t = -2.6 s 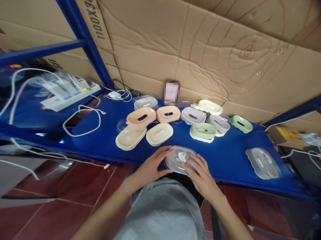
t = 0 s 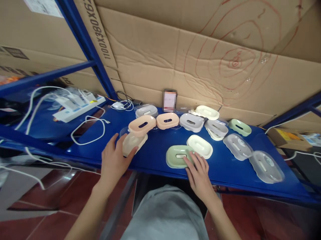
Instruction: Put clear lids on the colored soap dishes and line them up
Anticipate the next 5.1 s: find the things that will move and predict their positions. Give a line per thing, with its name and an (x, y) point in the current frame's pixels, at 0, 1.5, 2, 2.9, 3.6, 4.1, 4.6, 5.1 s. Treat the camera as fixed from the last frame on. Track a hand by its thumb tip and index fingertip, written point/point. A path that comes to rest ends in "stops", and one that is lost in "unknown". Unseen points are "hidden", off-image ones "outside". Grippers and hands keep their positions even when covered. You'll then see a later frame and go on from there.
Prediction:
cream soap dish base: (200, 146) (200, 146) (200, 146) (200, 146) (200, 146) (184, 155) (177, 155) hidden
green soap dish: (180, 156) (176, 155) (180, 158) (218, 150) (260, 142) stops
clear lid: (128, 139) (176, 152) (180, 156) (220, 148) (260, 140) stops
green soap dish: (240, 127) (240, 127) (240, 127) (240, 127) (240, 127) (221, 135) (193, 148) (180, 153)
left hand: (135, 145)/(126, 133) (170, 163)/(170, 150) (171, 168)/(174, 156) (172, 168)/(175, 152) (182, 166)/(189, 156) (178, 167)/(182, 165) (172, 166)/(176, 149) (173, 166)/(174, 156)
right hand: (190, 170)/(182, 158) (185, 166)/(180, 153) (187, 171)/(185, 158) (221, 162)/(232, 150) (264, 144)/(267, 145) unknown

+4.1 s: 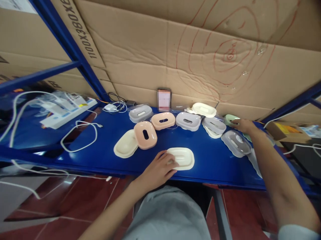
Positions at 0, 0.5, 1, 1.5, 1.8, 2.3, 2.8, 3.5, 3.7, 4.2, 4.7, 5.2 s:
cream soap dish base: (180, 159) (173, 159) hidden hidden hidden hidden hidden hidden hidden hidden hidden hidden
green soap dish: (216, 135) (187, 150) (176, 156) (176, 157) (176, 155) (177, 157) (176, 156) (244, 130) (241, 124) (234, 126) stops
clear lid: hidden hidden hidden (137, 110) (137, 106) (177, 152) (176, 154) (245, 127) (242, 123) (235, 124) stops
grey soap dish: (188, 120) (188, 120) (188, 120) (188, 120) (188, 120) (188, 120) (188, 120) (188, 120) (188, 120) (186, 121) (182, 147) (179, 159)
left hand: (176, 170)/(179, 167) (169, 169)/(172, 151) (170, 169)/(170, 158) (138, 116)/(137, 109) (137, 112)/(137, 106) (171, 165)/(175, 154) (171, 166)/(174, 156) (171, 169)/(173, 161) (171, 168)/(173, 163) (172, 167)/(173, 164) (171, 166)/(175, 157) (173, 170)/(174, 167)

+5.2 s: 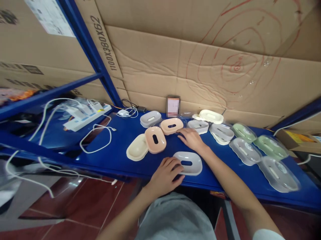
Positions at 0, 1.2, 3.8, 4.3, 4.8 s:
peach soap dish: (172, 126) (204, 145) (204, 142) stops
cream soap dish base: (211, 117) (211, 117) (214, 164) (211, 164) (215, 166)
left hand: (183, 175)/(183, 171) (172, 162)/(172, 154) (160, 144)/(161, 140) (162, 163)/(158, 167) (166, 167)/(165, 172)
right hand: (178, 136)/(176, 131) (191, 152)/(185, 147) (222, 180)/(220, 173) (217, 181)/(215, 174) (222, 182)/(219, 176)

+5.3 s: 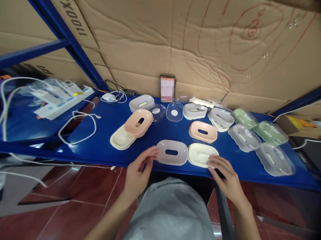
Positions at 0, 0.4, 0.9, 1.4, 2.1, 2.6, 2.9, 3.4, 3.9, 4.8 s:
grey soap dish: (172, 153) (168, 144) (183, 150) (178, 150) (180, 156) (181, 158) (182, 157) (181, 153) (182, 152) (237, 133)
cream soap dish base: (203, 155) (192, 153) hidden hidden hidden hidden hidden hidden hidden hidden
clear lid: (175, 112) (175, 112) (175, 112) (175, 112) (186, 132) (193, 135) (193, 135) (196, 131) (182, 149) (239, 131)
left hand: (154, 158)/(157, 152) (162, 158)/(164, 155) (177, 163)/(181, 160) (173, 164)/(177, 162) (163, 159)/(165, 159) (166, 163)/(165, 166) (175, 168)/(174, 168) (171, 163)/(172, 163) (171, 161)/(172, 146) (172, 160)/(176, 146)
right hand: (210, 170)/(207, 164) (198, 168)/(199, 153) (191, 165)/(187, 153) (186, 163)/(177, 154) (204, 136)/(204, 126) (197, 149)/(207, 134) (202, 148)/(209, 138) (199, 147)/(198, 134) (193, 162)/(191, 147) (234, 147)/(248, 134)

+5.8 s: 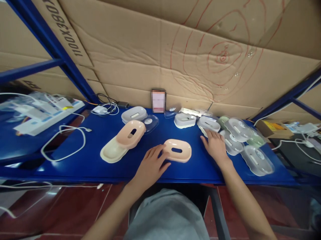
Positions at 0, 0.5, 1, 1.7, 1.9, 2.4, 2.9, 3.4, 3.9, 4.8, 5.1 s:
peach soap dish: (177, 150) (159, 147) (156, 145) (149, 144) stops
grey soap dish: (209, 124) (209, 124) (196, 145) (177, 158) (177, 159) (177, 159) (176, 164) (176, 163) (179, 163) (182, 156) (208, 133)
cream soap dish base: (205, 133) (189, 150) (189, 155) hidden hidden hidden hidden hidden hidden hidden hidden
clear lid: hidden (206, 119) (206, 119) (206, 119) (204, 117) (190, 150) (178, 161) (177, 160) (180, 160) (182, 153) (208, 130)
clear lid: hidden hidden hidden hidden hidden (205, 120) (205, 120) (205, 120) (205, 122) (187, 138) (189, 143)
left hand: (167, 162)/(169, 155) (155, 158)/(154, 154) (156, 161)/(158, 150) (173, 171)/(176, 162) (172, 171)/(176, 162) (170, 171)/(170, 159) (170, 174)/(173, 155) (170, 173)/(173, 154) (171, 173)/(174, 156) (175, 167)/(172, 151) (188, 160)/(189, 143)
right hand: (202, 136)/(202, 130) (199, 151)/(196, 142) (203, 156)/(198, 148) (200, 142)/(195, 132) (205, 119)/(206, 109) (200, 154)/(191, 146) (186, 177)/(179, 165) (185, 175)/(178, 160) (200, 129)/(202, 120) (195, 167)/(196, 144) (204, 141)/(209, 129)

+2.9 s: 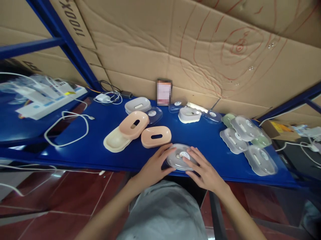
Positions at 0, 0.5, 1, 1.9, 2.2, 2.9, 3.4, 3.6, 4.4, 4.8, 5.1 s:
grey soap dish: (181, 159) (180, 157) (183, 157) (186, 151) (214, 130) (213, 125) stops
clear lid: (182, 155) (181, 155) (184, 155) (187, 147) (214, 127) (214, 123) stops
clear lid: (213, 117) (213, 117) (212, 118) (192, 133) (194, 139) (179, 152) (177, 151) (175, 145) (173, 122) stops
grey soap dish: (190, 114) (190, 114) (190, 114) (190, 114) (190, 114) (188, 114) (189, 131) (205, 139) (222, 153) (221, 154) (185, 153)
cream soap dish base: (189, 121) (189, 121) (189, 121) (189, 121) (189, 121) (185, 121) (182, 138) (190, 134) (194, 137) (183, 155) (181, 164)
left hand: (173, 167)/(176, 149) (173, 166)/(176, 149) (173, 167)/(177, 150) (179, 161)/(177, 145) (192, 155)/(194, 138) (174, 163)/(176, 162) (172, 161)/(173, 162) (172, 155)/(173, 156) (172, 162)/(181, 152) (177, 164)/(182, 160) (171, 163)/(178, 150)
right hand: (188, 172)/(183, 159) (187, 169)/(182, 155) (205, 125)/(208, 116) (198, 163)/(202, 140) (209, 138)/(216, 126) (196, 124)/(193, 115) (188, 137)/(186, 131) (203, 148)/(202, 140) (191, 155)/(186, 147) (220, 168)/(218, 158) (191, 169)/(185, 159)

